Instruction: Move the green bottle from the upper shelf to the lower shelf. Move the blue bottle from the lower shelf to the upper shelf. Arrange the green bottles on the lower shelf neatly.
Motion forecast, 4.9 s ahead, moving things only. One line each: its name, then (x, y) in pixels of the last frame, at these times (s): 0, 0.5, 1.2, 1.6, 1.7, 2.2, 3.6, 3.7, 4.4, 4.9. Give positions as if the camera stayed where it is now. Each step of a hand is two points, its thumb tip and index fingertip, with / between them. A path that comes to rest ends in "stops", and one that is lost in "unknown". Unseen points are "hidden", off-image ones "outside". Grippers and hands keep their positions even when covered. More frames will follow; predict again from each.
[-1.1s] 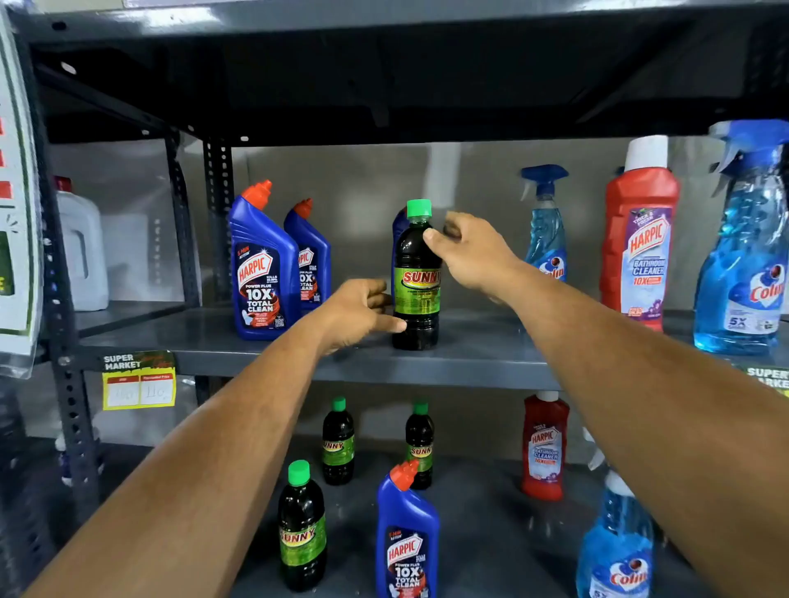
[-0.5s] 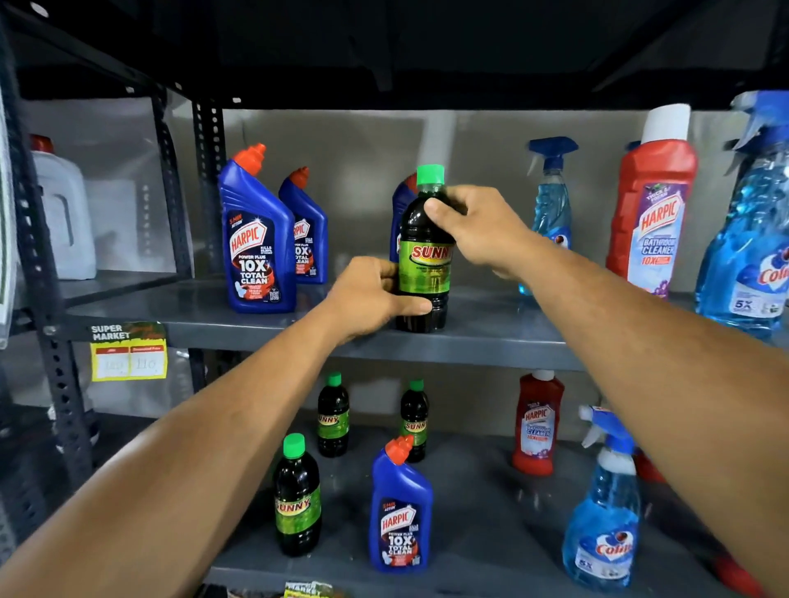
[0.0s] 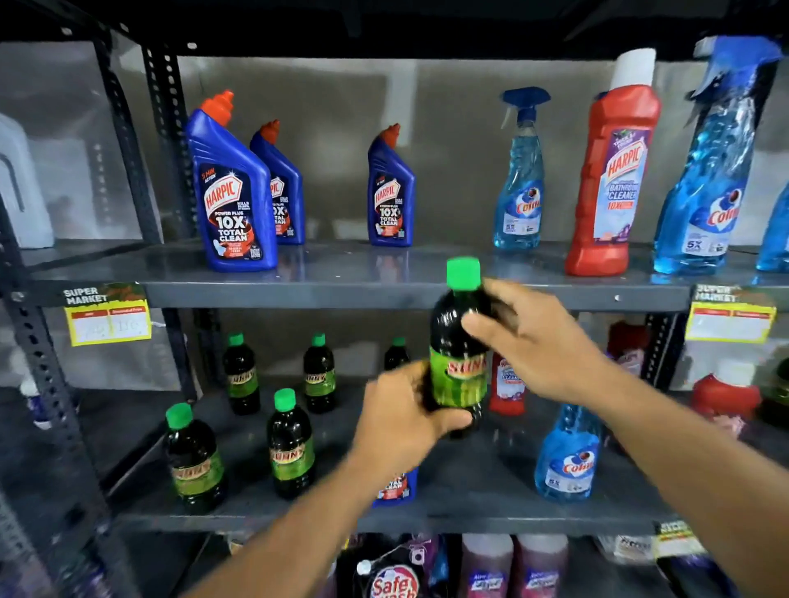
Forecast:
dark Sunny bottle with green cap and label: (460, 351) (469, 452) (463, 462) (463, 462) (463, 462) (463, 462) (444, 454) (420, 454) (403, 453) (403, 453)
blue Harpic bottle with orange cap: (398, 486) (398, 486) (398, 486) (393, 449) (390, 431) (404, 174) (401, 193) stops
blue Colin spray bottle: (571, 441) (571, 441) (571, 441) (571, 441) (571, 441) (571, 441) (571, 441) (571, 441) (571, 441) (578, 425)
left hand: (470, 433)/(461, 389) (472, 499)/(461, 462) (363, 494)/(357, 454) (367, 486)/(363, 481) (362, 472)/(359, 465) (366, 228)/(379, 211) (445, 500)/(431, 472) (425, 500)/(409, 472) (437, 542)/(411, 507) (566, 474)/(550, 436)
right hand: (465, 328)/(457, 310) (471, 441)/(470, 420) (407, 424)/(410, 408) (405, 436)/(409, 425) (408, 424)/(412, 411) (428, 151)/(413, 139) (445, 419)/(431, 398) (423, 419)/(410, 398) (467, 411)/(457, 379) (586, 366)/(575, 344)

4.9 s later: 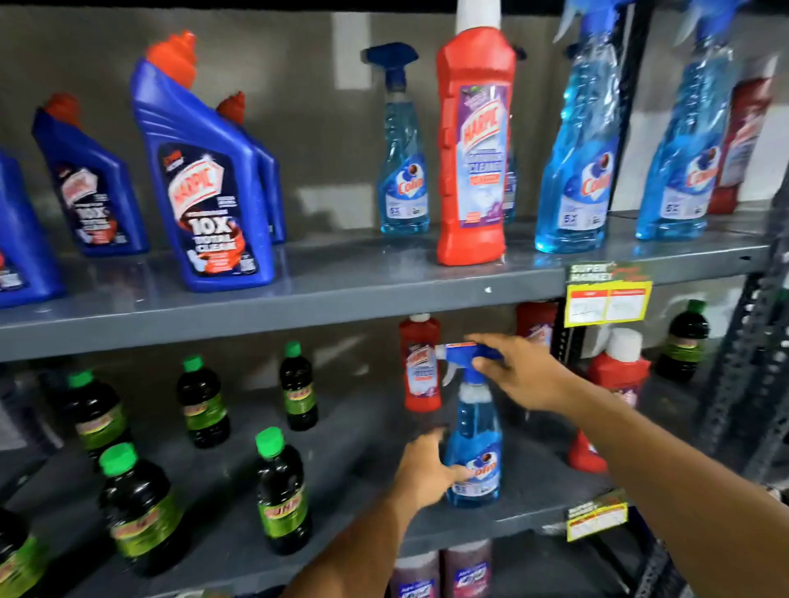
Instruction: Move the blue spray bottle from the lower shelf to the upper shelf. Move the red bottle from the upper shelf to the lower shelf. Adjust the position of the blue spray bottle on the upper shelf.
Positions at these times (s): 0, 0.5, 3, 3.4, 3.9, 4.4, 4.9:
blue Colin spray bottle: (473, 429) (475, 434) (390, 147) (390, 147) (390, 147) (390, 147) (409, 143)
red Harpic bottle with white cap: (475, 136) (475, 136) (537, 273) (485, 441) (460, 439) (457, 433) (457, 433)
left hand: (471, 478)/(457, 436) (470, 485)/(467, 448) (529, 412)/(521, 367) (481, 513)/(478, 473) (457, 496)/(447, 462) (382, 352)/(378, 317) (380, 239)/(402, 225)
right hand: (478, 362)/(468, 337) (476, 366)/(461, 337) (489, 109)/(499, 90) (469, 385)/(480, 355) (441, 383)/(451, 361) (450, 246)/(455, 253) (451, 164)/(446, 143)

